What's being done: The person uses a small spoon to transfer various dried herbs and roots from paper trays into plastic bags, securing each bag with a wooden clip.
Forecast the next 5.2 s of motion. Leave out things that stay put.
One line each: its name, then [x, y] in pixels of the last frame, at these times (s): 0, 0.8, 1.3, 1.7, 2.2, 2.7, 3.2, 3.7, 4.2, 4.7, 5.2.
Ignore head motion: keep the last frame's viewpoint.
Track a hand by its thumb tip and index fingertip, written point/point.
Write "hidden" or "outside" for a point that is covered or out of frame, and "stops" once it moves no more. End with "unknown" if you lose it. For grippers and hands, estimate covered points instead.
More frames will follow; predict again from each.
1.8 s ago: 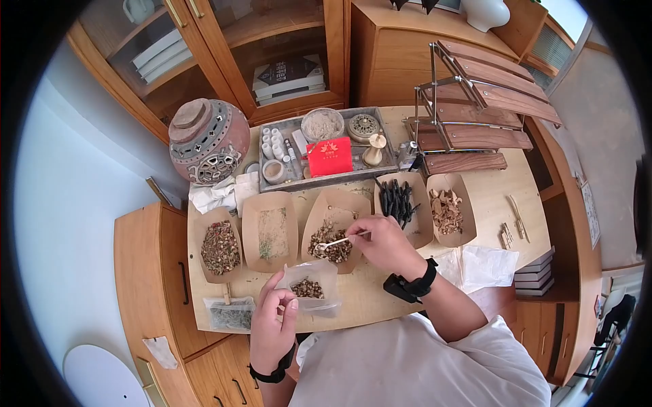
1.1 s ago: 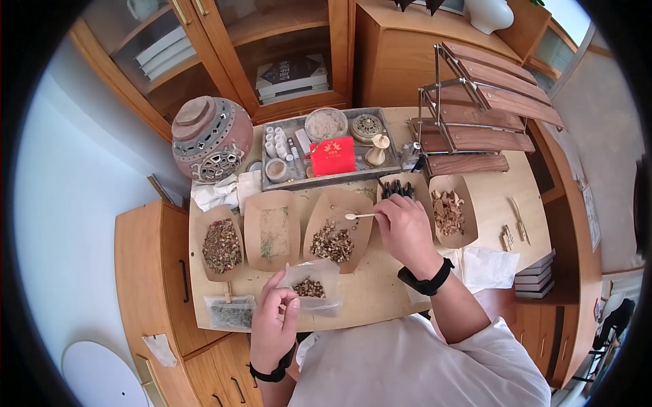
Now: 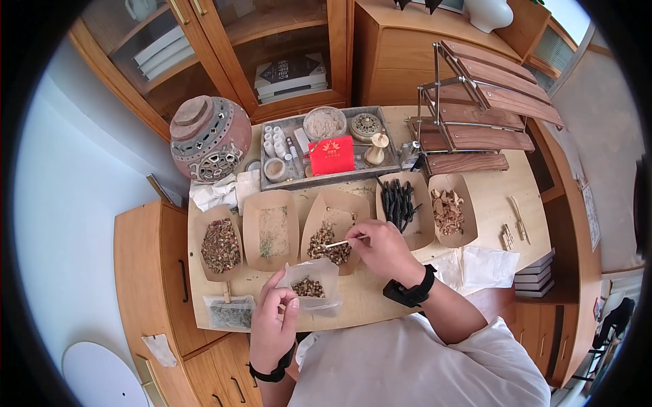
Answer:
small pale spoon: [339, 243] [350, 213] [337, 237] [338, 243] [331, 239] [361, 224] [348, 244] [339, 247] [323, 272] [348, 230] [338, 248]
right hand: [352, 242]/[352, 240] [366, 216]/[364, 214] [353, 233]/[352, 232] [352, 239]/[350, 237] [351, 237]/[349, 236] [378, 222]/[375, 222] [362, 241]/[360, 239] [354, 244]/[353, 240] [344, 260]/[343, 254] [366, 225]/[365, 223] [353, 244]/[351, 242]

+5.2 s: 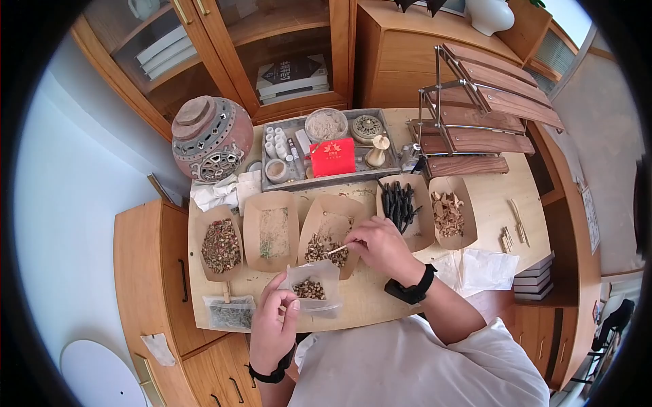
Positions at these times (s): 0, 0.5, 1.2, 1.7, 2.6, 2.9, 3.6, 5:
small pale spoon: [338, 249] [338, 243] [355, 227] [345, 250] [322, 268] [336, 225] [331, 243] [362, 228]
right hand: [353, 245]/[352, 243] [350, 244]/[348, 239] [371, 225]/[368, 223] [359, 246]/[357, 245] [344, 258]/[342, 254] [355, 229]/[352, 225] [346, 237]/[344, 236] [379, 222]/[377, 223]

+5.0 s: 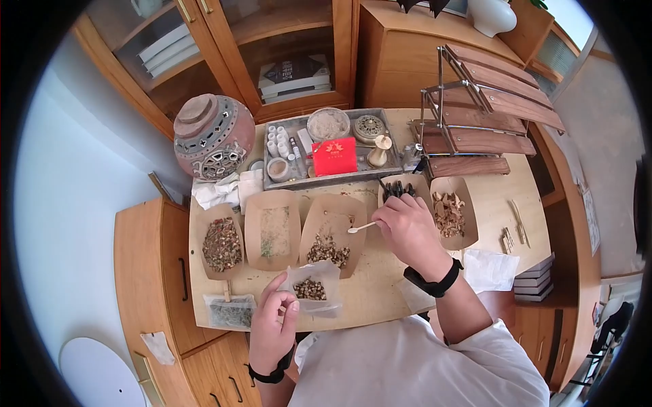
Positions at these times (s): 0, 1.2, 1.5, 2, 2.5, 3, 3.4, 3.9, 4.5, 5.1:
small pale spoon: [364, 227] [341, 246] [326, 263] [350, 234] [336, 252] [332, 239] [348, 233] [369, 199] [364, 245] [361, 249]
translucent plastic bag of brown root pieces: [313, 288] [313, 289] [313, 288] [313, 288] [312, 288] [312, 289] [313, 288] [311, 291] [308, 302] [307, 287]
left hand: [295, 304]/[292, 300] [296, 303]/[292, 301] [297, 303]/[293, 299] [295, 304]/[292, 303] [296, 304]/[292, 301] [296, 304]/[291, 303] [296, 303]/[291, 302] [293, 308]/[290, 306] [290, 314]/[285, 314] [291, 299]/[287, 297]
right hand: [381, 222]/[379, 222] [354, 242]/[352, 240] [348, 255]/[345, 250] [368, 230]/[365, 229] [351, 249]/[349, 246] [351, 240]/[350, 237] [368, 233]/[366, 229] [388, 202]/[385, 199] [386, 240]/[381, 238] [382, 244]/[377, 243]

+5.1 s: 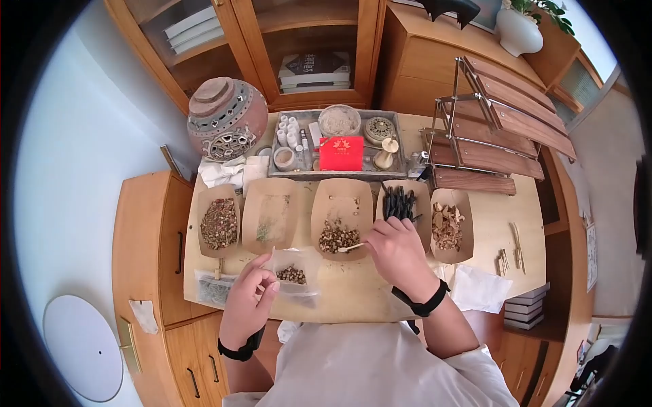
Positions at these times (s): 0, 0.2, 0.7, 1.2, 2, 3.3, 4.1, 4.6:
small pale spoon: [352, 247] [353, 236] [364, 237] [372, 221] [344, 230] [347, 230] [342, 233] [359, 225]
left hand: [276, 285]/[273, 283] [273, 285]/[271, 281] [274, 289]/[273, 282] [280, 281]/[279, 273] stops
right hand: [374, 246]/[369, 244] [372, 237]/[369, 235] [380, 235]/[378, 234] [389, 220]/[387, 220] [360, 229]/[359, 229] [365, 229]/[363, 227] [358, 234]/[355, 231] [375, 232]/[371, 229]

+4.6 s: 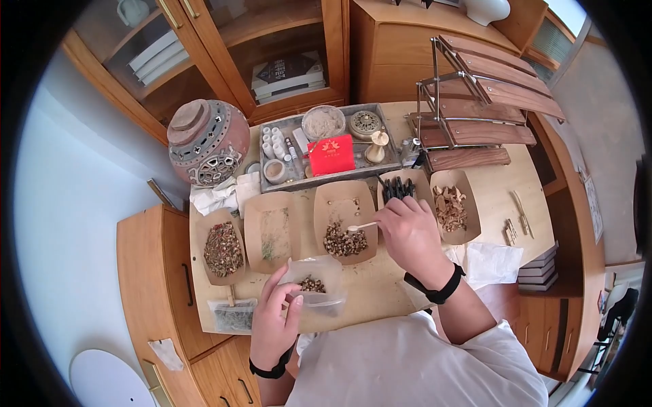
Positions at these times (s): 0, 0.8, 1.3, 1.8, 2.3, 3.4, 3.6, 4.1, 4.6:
small pale spoon: [365, 225] [362, 238] [360, 237] [333, 252] [365, 216] [352, 238] [355, 235] [353, 221] [350, 230]
right hand: [382, 229]/[378, 227] [378, 234]/[376, 233] [375, 233]/[374, 230] [356, 245]/[354, 241] [381, 215]/[379, 214] [368, 235]/[366, 233] [368, 233]/[366, 230] [373, 222]/[370, 218] [366, 226]/[364, 224]

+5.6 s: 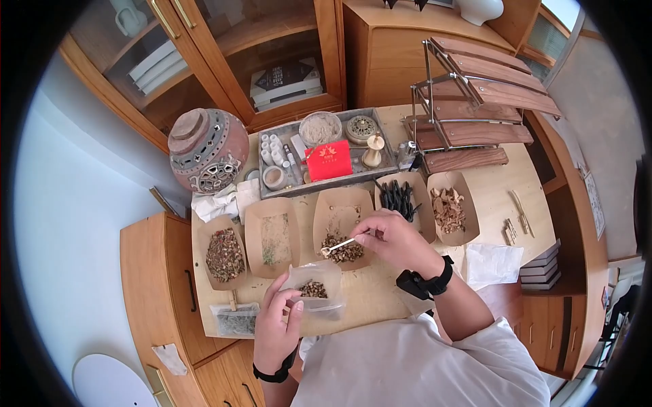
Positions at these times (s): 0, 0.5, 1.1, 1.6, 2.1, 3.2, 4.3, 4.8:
small pale spoon: [342, 243] [377, 235] [357, 246] [353, 246] [330, 264] [347, 244] [352, 221] [346, 240]
right hand: [357, 242]/[355, 237] [393, 231]/[392, 230] [372, 244]/[371, 243] [369, 242]/[367, 240] [355, 254]/[351, 251] [365, 241]/[362, 239] [369, 219]/[367, 217] [360, 235]/[358, 234]

